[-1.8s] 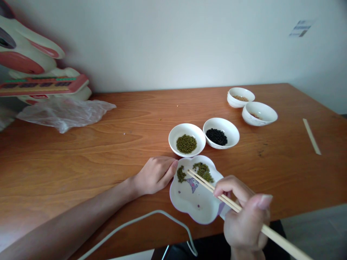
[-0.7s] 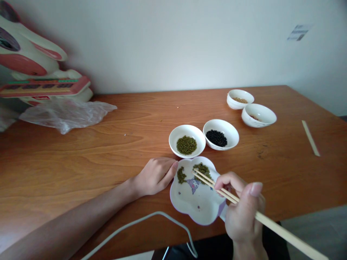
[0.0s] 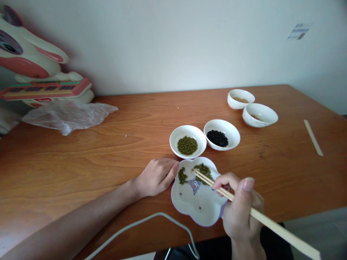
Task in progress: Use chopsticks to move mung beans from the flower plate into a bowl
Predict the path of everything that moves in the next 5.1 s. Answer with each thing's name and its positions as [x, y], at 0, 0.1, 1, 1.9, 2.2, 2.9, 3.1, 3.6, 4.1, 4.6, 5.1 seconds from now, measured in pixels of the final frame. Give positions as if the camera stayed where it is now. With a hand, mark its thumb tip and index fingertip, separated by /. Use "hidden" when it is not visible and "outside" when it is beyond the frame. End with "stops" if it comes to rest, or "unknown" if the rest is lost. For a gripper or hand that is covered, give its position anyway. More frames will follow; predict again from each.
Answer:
pair of wooden chopsticks: [236, 199] [237, 201] [238, 202] [242, 202] [247, 206] [235, 201] [232, 203] [249, 208] [243, 204] [248, 205] hidden
right hand: [248, 181]/[215, 193] [251, 183]/[216, 194] [255, 185]/[217, 196] [261, 186]/[219, 196] [270, 191]/[223, 198] [247, 184]/[214, 196] [243, 185]/[213, 199] [268, 190]/[225, 199] [257, 184]/[221, 196] [268, 188]/[224, 198] unknown

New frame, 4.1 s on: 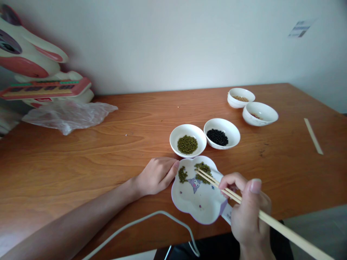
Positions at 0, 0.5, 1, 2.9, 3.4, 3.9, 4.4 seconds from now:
pair of wooden chopsticks: [242, 201] [247, 203] hidden [265, 211] [259, 210] [243, 202] [243, 201]
right hand: [257, 183]/[221, 195] [268, 186]/[224, 196] unknown

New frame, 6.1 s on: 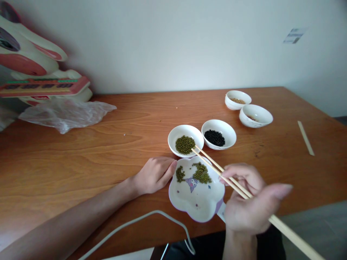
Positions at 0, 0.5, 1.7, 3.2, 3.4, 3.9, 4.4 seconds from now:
pair of wooden chopsticks: [236, 200] [235, 200] [230, 197] [240, 216] [237, 214] [235, 210] [235, 211]

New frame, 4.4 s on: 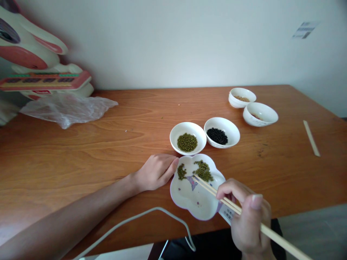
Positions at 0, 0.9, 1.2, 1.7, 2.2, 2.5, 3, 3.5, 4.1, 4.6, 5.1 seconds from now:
pair of wooden chopsticks: [239, 210] [250, 214] [246, 212] [244, 210] [245, 211] [241, 208] [247, 212] [249, 182] [241, 203] [239, 202] [242, 203]
right hand: [255, 198]/[220, 207] [284, 209]/[229, 211] [276, 206]/[224, 208] [268, 198]/[223, 206] [275, 203]/[223, 205] [260, 195]/[221, 204] [279, 206]/[224, 207] [302, 176]/[224, 174] [271, 197]/[219, 198] [260, 190]/[218, 198] [268, 192]/[220, 199]

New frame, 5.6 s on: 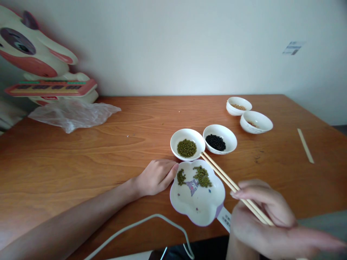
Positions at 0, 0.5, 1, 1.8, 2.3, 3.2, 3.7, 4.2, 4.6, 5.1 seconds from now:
pair of wooden chopsticks: [255, 207] [247, 211] [241, 215] [243, 220] [245, 226] [241, 222] [246, 226] [248, 224] [250, 223] [247, 222]
right hand: [332, 243]/[238, 199] [290, 214]/[227, 202] [262, 204]/[220, 208] [273, 219]/[223, 216] [278, 227]/[225, 221] [265, 218]/[222, 218] [282, 229]/[225, 220] [283, 225]/[228, 218] [285, 224]/[229, 217] [277, 218]/[226, 215]

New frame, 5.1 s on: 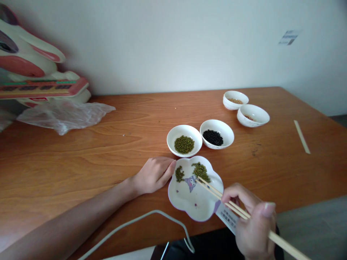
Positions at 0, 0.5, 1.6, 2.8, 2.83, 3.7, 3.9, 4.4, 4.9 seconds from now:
pair of wooden chopsticks: [243, 214] [241, 212] [251, 207] [241, 206] [241, 206] [236, 204] [237, 205] [251, 211] [248, 202]
right hand: [273, 209]/[224, 208] [265, 202]/[222, 209] [300, 207]/[228, 199] [257, 189]/[220, 197] [256, 189]/[220, 198] [247, 188]/[216, 197] [249, 188]/[217, 198] [309, 226]/[230, 207] [288, 200]/[225, 193]

